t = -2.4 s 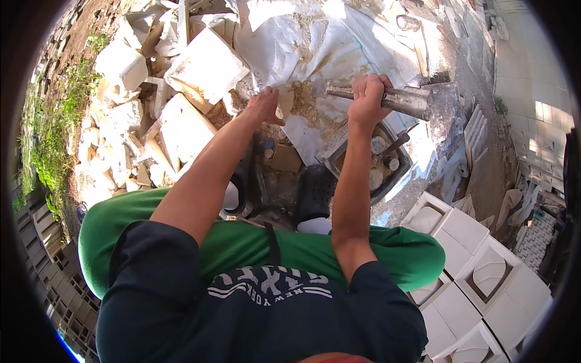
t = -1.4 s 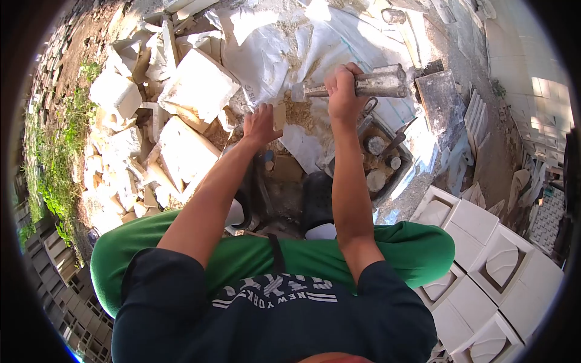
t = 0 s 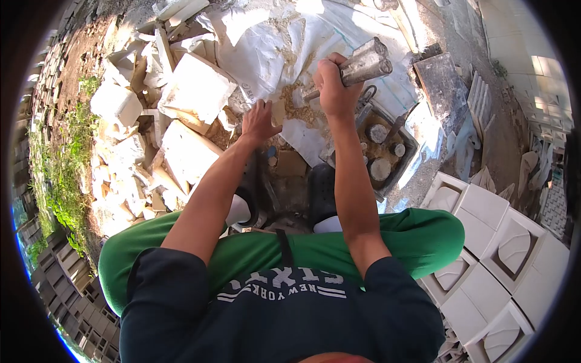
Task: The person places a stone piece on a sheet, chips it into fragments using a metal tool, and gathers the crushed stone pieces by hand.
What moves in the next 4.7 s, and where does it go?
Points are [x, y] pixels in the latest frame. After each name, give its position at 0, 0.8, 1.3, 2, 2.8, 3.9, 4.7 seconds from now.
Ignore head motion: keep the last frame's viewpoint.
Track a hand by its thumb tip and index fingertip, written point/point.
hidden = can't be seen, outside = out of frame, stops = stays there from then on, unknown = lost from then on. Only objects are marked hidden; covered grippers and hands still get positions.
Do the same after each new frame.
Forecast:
heavy metal pounding tool: [350, 73] [330, 84] [322, 82] [341, 79] [326, 91] [340, 86] [341, 83]
right hand: [318, 63]/[324, 79] [315, 75]/[322, 88] [308, 72]/[317, 84] [316, 63]/[325, 81] [312, 80]/[318, 90] [327, 74]/[327, 85] [316, 70]/[324, 85]

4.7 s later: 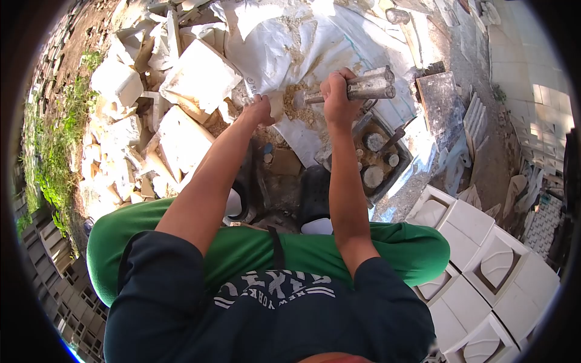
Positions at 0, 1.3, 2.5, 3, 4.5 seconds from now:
heavy metal pounding tool: [352, 90] [347, 94] [353, 89] [346, 92] [365, 97]
right hand: [330, 74]/[335, 90] [331, 80]/[334, 93] [336, 73]/[339, 87] [330, 76]/[334, 92] [355, 80]/[359, 93]

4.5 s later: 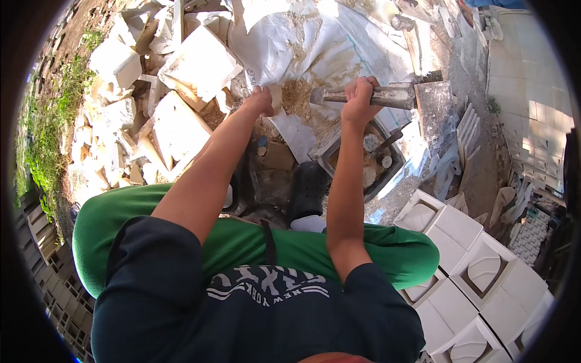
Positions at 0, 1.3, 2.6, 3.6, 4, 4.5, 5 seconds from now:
heavy metal pounding tool: [368, 96] [370, 88] [364, 91] [363, 94] [346, 93] [347, 92] [339, 93]
right hand: [360, 78]/[363, 92] [367, 75]/[368, 87] [348, 72]/[354, 89] [350, 77]/[354, 91] [340, 78]/[344, 91] [341, 79]/[346, 92] [330, 76]/[333, 88]

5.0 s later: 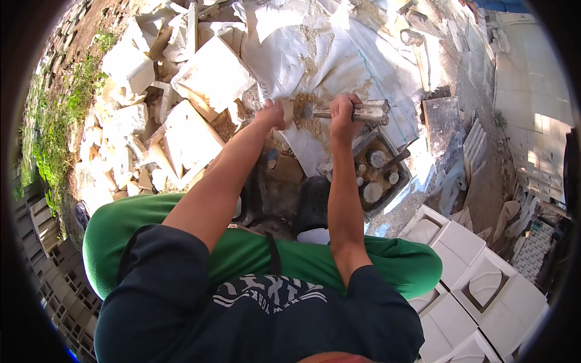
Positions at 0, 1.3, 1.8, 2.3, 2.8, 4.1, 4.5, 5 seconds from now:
heavy metal pounding tool: [350, 113] [348, 109] [364, 127] [349, 119] [356, 109] [365, 107] [359, 102] [359, 102]
right hand: [342, 95]/[345, 107] [337, 95]/[343, 107] [358, 111]/[359, 116] [343, 104]/[346, 114] [346, 94]/[346, 106] [352, 88]/[352, 101] stops

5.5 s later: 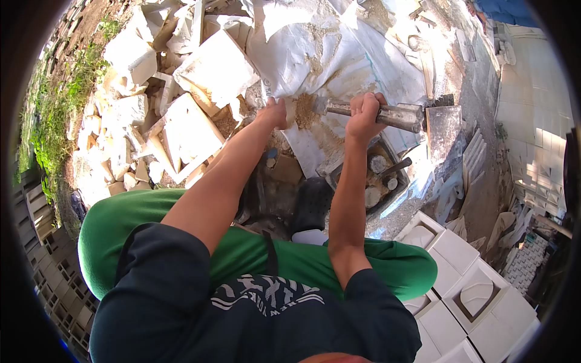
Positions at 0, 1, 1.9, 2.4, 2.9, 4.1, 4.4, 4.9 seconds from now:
heavy metal pounding tool: [374, 113] [357, 122] [360, 132] [355, 124] [376, 123] [352, 114] [351, 114] [356, 112]
right hand: [367, 91]/[367, 105] [351, 107]/[352, 120] [357, 115]/[357, 119] [355, 106]/[352, 115] [365, 102]/[366, 118] [343, 99]/[347, 113] [338, 97]/[338, 111] [343, 96]/[344, 109]

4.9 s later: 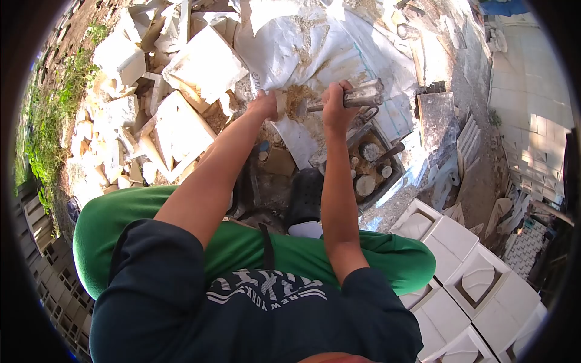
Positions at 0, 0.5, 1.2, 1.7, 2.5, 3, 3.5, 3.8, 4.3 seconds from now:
heavy metal pounding tool: [345, 99] [353, 103] [344, 102] [347, 103] [358, 101] [361, 98] [356, 95] [371, 103] [371, 104]
right hand: [332, 84]/[333, 96] [344, 87]/[343, 96] [333, 88]/[338, 101] [336, 89]/[342, 101] [347, 86]/[348, 99] [348, 80]/[348, 93] [340, 78]/[341, 90] [355, 84]/[356, 99] [355, 84]/[356, 99]

